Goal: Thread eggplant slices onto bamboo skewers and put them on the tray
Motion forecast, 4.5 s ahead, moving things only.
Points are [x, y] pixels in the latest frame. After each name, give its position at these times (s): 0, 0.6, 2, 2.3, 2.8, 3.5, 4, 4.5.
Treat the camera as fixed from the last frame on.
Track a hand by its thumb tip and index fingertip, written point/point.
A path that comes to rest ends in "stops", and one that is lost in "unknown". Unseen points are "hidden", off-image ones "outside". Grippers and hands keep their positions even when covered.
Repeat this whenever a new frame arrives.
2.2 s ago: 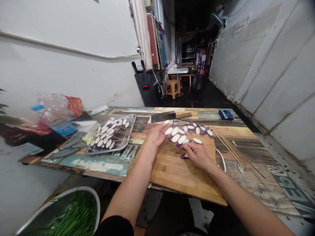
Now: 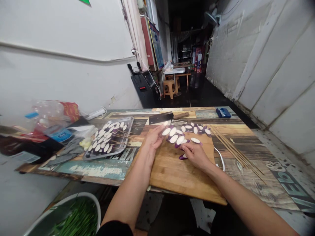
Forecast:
bamboo skewer with eggplant slices: [175, 137] [176, 131] [102, 134] hidden hidden hidden hidden hidden
small eggplant slice: [165, 124] [170, 120] hidden hidden hidden hidden hidden hidden
oval eggplant slice: [182, 142] [182, 142] [182, 142] [182, 142] [182, 142] [183, 142] [171, 128] [168, 129]
thin bamboo skewer: hidden hidden hidden hidden hidden hidden [210, 140] [187, 149]
left hand: [165, 126]/[167, 124] [159, 125]/[159, 124] [164, 160]/[168, 160] [163, 158]/[166, 157] [164, 160]/[163, 158] [187, 143]/[185, 143] [173, 130]/[172, 127] [168, 128]/[168, 127]
right hand: [183, 146]/[179, 150] [184, 143]/[181, 149] [120, 128]/[126, 128] [203, 118]/[204, 119] [235, 147]/[235, 147] [236, 145]/[235, 145] [204, 138]/[199, 137] [185, 147]/[180, 144]

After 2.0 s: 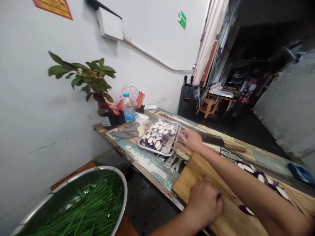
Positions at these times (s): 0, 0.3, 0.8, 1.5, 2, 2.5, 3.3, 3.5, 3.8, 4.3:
oval eggplant slice: hidden [239, 184] [239, 184] [240, 184] [229, 160] [225, 158] [230, 162] [231, 162] [233, 164] [237, 166]
thin bamboo skewer: hidden hidden hidden hidden [307, 216] [259, 204] [263, 211] [263, 211] [264, 213] [268, 216]
left hand: [221, 198]/[222, 199] [222, 196]/[221, 195] [223, 198]/[214, 192] [252, 192]/[247, 190] [238, 165]/[235, 161] [230, 160]/[229, 158] [234, 163]/[236, 164] [235, 163]/[236, 164] [239, 166]/[238, 165] [242, 168]/[242, 168]
right hand: [180, 134]/[181, 135] [289, 174]/[284, 174] outside outside [296, 207]/[284, 199] [258, 201]/[247, 190] [256, 200]/[246, 188] [257, 200]/[247, 188] [257, 200]/[247, 189] [262, 200]/[251, 197]

